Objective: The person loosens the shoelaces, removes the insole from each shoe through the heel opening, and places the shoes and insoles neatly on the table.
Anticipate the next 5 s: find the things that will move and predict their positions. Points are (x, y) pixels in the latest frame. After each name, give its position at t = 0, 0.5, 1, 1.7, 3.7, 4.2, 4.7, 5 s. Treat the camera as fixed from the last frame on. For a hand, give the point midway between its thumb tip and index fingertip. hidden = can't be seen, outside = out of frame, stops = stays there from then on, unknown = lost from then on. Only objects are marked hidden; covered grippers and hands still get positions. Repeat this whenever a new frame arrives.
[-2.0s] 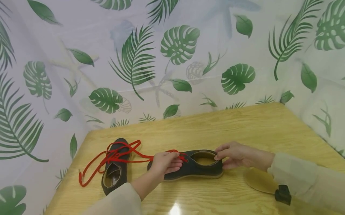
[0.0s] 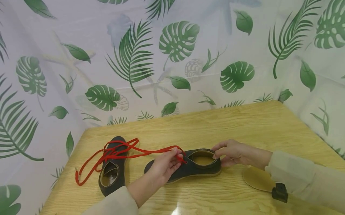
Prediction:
red shoelace: (162, 150) (162, 150) (159, 151) (156, 143) (133, 153) (133, 157) (137, 173) (137, 173)
left hand: (184, 145) (183, 143) (178, 140) (154, 129) (82, 136) unknown

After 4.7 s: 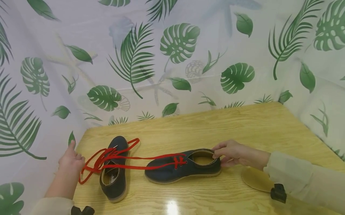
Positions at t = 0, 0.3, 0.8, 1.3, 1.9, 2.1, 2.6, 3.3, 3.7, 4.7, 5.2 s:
right hand: (215, 149) (215, 149) (215, 149) (215, 150) (215, 149) (215, 149) (215, 149) (212, 143) (205, 142) (203, 154) (204, 154)

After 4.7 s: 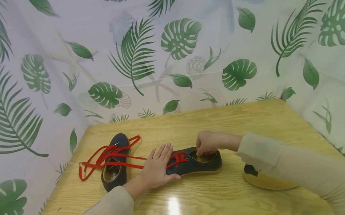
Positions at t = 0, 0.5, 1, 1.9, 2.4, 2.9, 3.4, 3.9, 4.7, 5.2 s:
tan insole: (203, 159) (202, 158) (202, 157) hidden hidden hidden hidden hidden (202, 151) (204, 151)
right hand: (204, 151) (206, 151) (204, 148) (202, 150) (199, 148) (202, 148) (203, 149) (204, 150) (201, 142) (209, 139)

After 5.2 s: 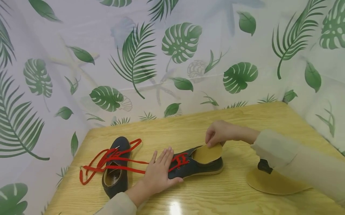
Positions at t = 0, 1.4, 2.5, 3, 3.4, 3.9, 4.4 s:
tan insole: (205, 155) (205, 154) (204, 155) (205, 155) (209, 153) (222, 148) (231, 144)
right hand: (210, 142) (220, 154) (219, 154) (220, 153) (230, 149) (242, 144) (254, 136)

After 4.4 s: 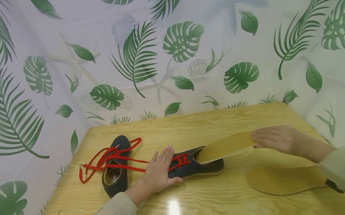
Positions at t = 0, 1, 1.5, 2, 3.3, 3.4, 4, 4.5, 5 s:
tan insole: (232, 144) (260, 148) (271, 149) (278, 147) (281, 145) stops
right hand: (256, 137) (288, 145) (300, 146) (304, 144) unknown

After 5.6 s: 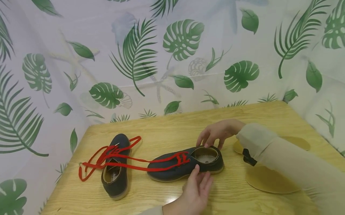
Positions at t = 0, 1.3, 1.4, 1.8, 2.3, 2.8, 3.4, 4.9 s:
navy shoe with red laces: (187, 164) (186, 159) (186, 159) (184, 158) (180, 157) (170, 155) (159, 154) (147, 157)
red shoelace: (140, 168) (146, 166) (146, 167) (146, 166) (146, 165) (144, 164) (136, 149) (130, 151)
left hand: (204, 162) (188, 160) (187, 159) (185, 158) (179, 157) (168, 154) (157, 154) (141, 160)
right hand: (204, 143) (205, 150) (204, 150) (201, 152) (195, 154) (185, 152) (174, 153) (162, 157)

